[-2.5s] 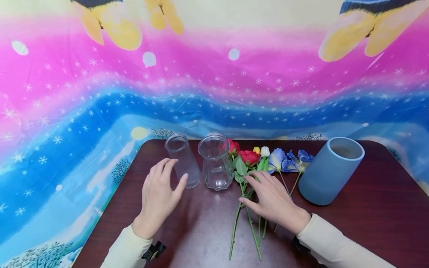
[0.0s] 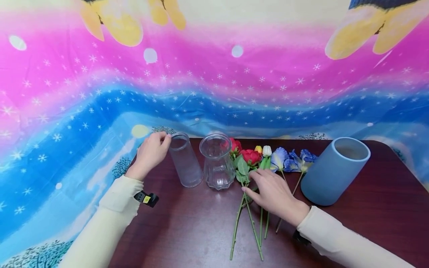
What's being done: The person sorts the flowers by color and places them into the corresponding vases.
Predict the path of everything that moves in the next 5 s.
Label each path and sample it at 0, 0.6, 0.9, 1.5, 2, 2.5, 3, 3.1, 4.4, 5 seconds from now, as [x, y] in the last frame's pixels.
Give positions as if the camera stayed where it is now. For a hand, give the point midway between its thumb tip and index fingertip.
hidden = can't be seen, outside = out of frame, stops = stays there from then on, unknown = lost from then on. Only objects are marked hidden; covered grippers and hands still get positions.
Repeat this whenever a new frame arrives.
red rose with leafy stem: [243, 182] [243, 182] [243, 182] [243, 182] [242, 182] [243, 179] [246, 174] [247, 173] [257, 157] [273, 151]
right hand: [249, 185] [247, 192] [248, 204] [253, 213] [256, 209] [256, 207] [255, 205] [255, 205] [251, 193] [251, 183]

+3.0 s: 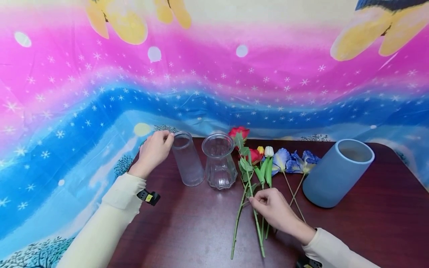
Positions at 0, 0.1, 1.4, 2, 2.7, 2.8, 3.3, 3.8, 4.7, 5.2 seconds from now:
red rose with leafy stem: [248, 174] [249, 174] [259, 157] [276, 152] [290, 143] [291, 142] [293, 138] [291, 133] [280, 115] [268, 105]
right hand: [257, 206] [257, 205] [253, 194] [254, 183] [256, 170] [255, 169] [251, 162] [244, 153] [228, 134] [218, 126]

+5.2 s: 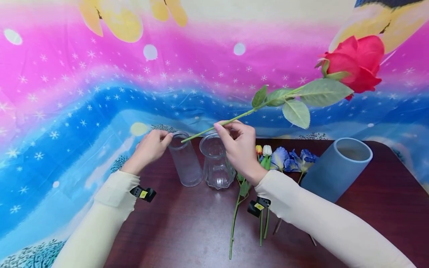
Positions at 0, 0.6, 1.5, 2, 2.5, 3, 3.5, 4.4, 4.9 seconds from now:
red rose with leafy stem: [266, 104] [242, 95] [217, 96] [205, 99] [197, 100] [194, 104] [195, 105] [186, 131] [188, 128]
right hand: [216, 125] [201, 124] [194, 136] [187, 138] [184, 141] [183, 141] [184, 139] [182, 143] [191, 141]

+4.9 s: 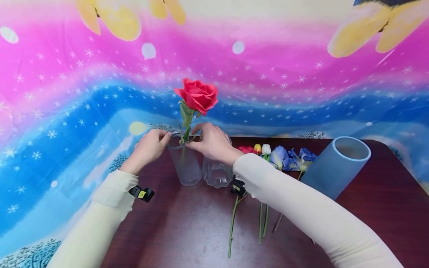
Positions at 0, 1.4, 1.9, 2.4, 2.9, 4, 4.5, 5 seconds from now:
right hand: [190, 140] [206, 140] [219, 143] [229, 149] [236, 159] [245, 191] [245, 205] [241, 213]

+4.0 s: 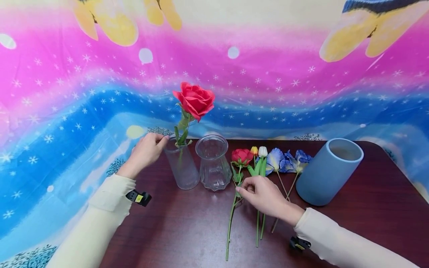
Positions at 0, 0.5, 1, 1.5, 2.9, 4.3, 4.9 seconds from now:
red rose with leafy stem: [237, 191] [237, 191] [237, 191] [237, 191] [237, 190] [253, 162] [263, 146]
right hand: [241, 193] [242, 207] [238, 215] [237, 217] [236, 212] [236, 187] [235, 168]

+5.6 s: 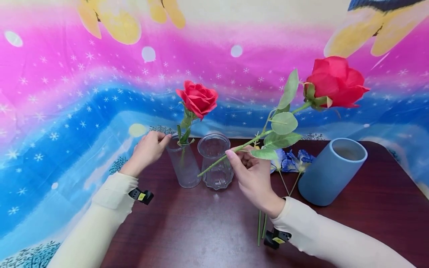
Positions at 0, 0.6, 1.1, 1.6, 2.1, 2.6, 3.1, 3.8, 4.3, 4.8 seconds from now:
red rose with leafy stem: [271, 131] [258, 114] [221, 103] [199, 108] [182, 113] [184, 109] [177, 113] [172, 121] [168, 127] [169, 133]
right hand: [231, 153] [212, 140] [189, 130] [180, 132] [172, 138] [180, 140] [175, 142] [175, 144] [173, 144] [175, 139]

